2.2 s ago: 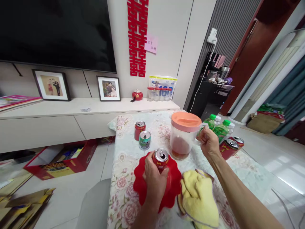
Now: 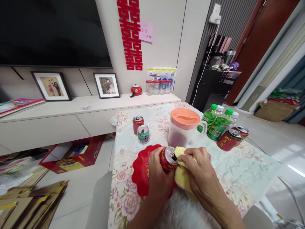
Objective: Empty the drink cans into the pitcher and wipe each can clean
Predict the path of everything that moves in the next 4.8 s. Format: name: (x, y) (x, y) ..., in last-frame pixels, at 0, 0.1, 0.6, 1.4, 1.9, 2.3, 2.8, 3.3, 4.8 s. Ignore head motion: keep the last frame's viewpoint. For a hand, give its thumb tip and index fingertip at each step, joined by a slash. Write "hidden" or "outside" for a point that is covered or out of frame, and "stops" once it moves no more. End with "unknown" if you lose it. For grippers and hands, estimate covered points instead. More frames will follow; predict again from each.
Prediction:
red drink can: (168, 159) (168, 159) (168, 159) (173, 162) (172, 161) (167, 159) (168, 162) (171, 161) (168, 166)
yellow cloth: (183, 173) (184, 177) (186, 172) (191, 178) (192, 180) (188, 181) (191, 185) (191, 180) (191, 174)
left hand: (173, 163)/(164, 149) (172, 164)/(163, 148) (173, 162)/(162, 148) (181, 170)/(171, 150) (184, 171)/(166, 146) (179, 172)/(165, 146) (180, 172)/(162, 146) (177, 165)/(163, 147) (179, 173)/(163, 150)
right hand: (187, 163)/(178, 164) (187, 167)/(177, 168) (191, 162)/(180, 159) (185, 154)/(178, 145) (188, 156)/(181, 148) (186, 164)/(180, 152) (184, 161)/(173, 153) (187, 159)/(178, 150) (189, 170)/(184, 157)

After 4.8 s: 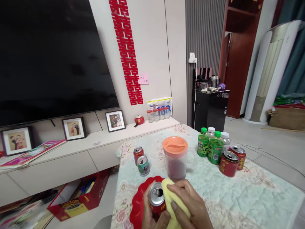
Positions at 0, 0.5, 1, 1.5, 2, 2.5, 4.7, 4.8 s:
red drink can: (158, 199) (159, 197) (160, 195) (164, 189) (161, 191) (161, 192) (159, 191) (159, 191)
yellow cloth: (174, 205) (172, 207) (176, 202) (177, 195) (175, 198) (175, 197) (174, 201) (174, 202)
right hand: (175, 201)/(167, 187) (175, 193)/(165, 184) (177, 193)/(170, 182) (178, 187)/(171, 176) (176, 189)/(167, 181) (176, 196)/(170, 181) (174, 193)/(166, 183) (174, 195)/(166, 184)

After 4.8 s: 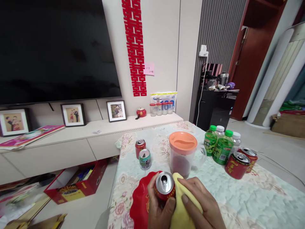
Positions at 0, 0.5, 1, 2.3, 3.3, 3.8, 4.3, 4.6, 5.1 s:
yellow cloth: (184, 204) (182, 210) (182, 216) (183, 215) (181, 215) (182, 212) (184, 210) (183, 214) (181, 217)
left hand: (170, 192)/(159, 176) (169, 195)/(156, 175) (163, 191)/(157, 176) (169, 195)/(156, 175) (166, 195)/(156, 173) (170, 194)/(161, 175) (170, 199)/(161, 175) (172, 197)/(161, 174) (172, 194)/(161, 177)
right hand: (184, 196)/(175, 182) (182, 190)/(173, 179) (182, 192)/(173, 181) (182, 191)/(173, 182) (181, 192)/(172, 181) (184, 197)/(176, 183) (184, 189)/(178, 177) (183, 189)/(177, 179) (186, 203)/(172, 191)

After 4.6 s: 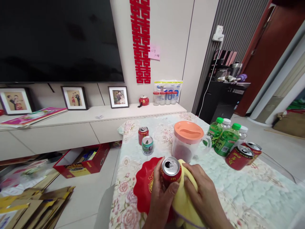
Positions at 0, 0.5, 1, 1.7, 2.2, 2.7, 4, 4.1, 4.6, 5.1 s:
red drink can: (171, 173) (168, 172) (172, 176) (167, 172) (169, 171) hidden hidden (166, 170) (167, 171) (164, 169)
yellow cloth: (185, 197) (185, 200) (187, 197) (185, 199) (186, 198) (185, 203) (188, 206) (188, 204) (188, 207) (188, 208)
left hand: (175, 181)/(164, 160) (176, 179)/(164, 162) (177, 186)/(165, 162) (174, 177)/(162, 160) (169, 175)/(160, 159) unknown
right hand: (186, 175)/(181, 165) (190, 188)/(177, 176) (187, 176)/(179, 166) (185, 178)/(178, 168) (188, 180)/(179, 170) (184, 178)/(178, 173) (185, 182)/(179, 179) (185, 180)/(180, 177) (188, 191)/(179, 187) (187, 188)/(179, 185)

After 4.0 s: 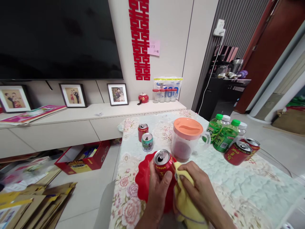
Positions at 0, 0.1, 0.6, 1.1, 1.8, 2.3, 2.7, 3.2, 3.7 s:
right hand: (184, 176)/(178, 174) (184, 174)/(179, 171) (186, 184)/(179, 181) (186, 182)/(178, 179) (189, 182)/(177, 176) (188, 182)/(178, 178) (188, 176)/(181, 169) (188, 185)/(176, 181) (187, 180)/(178, 176)

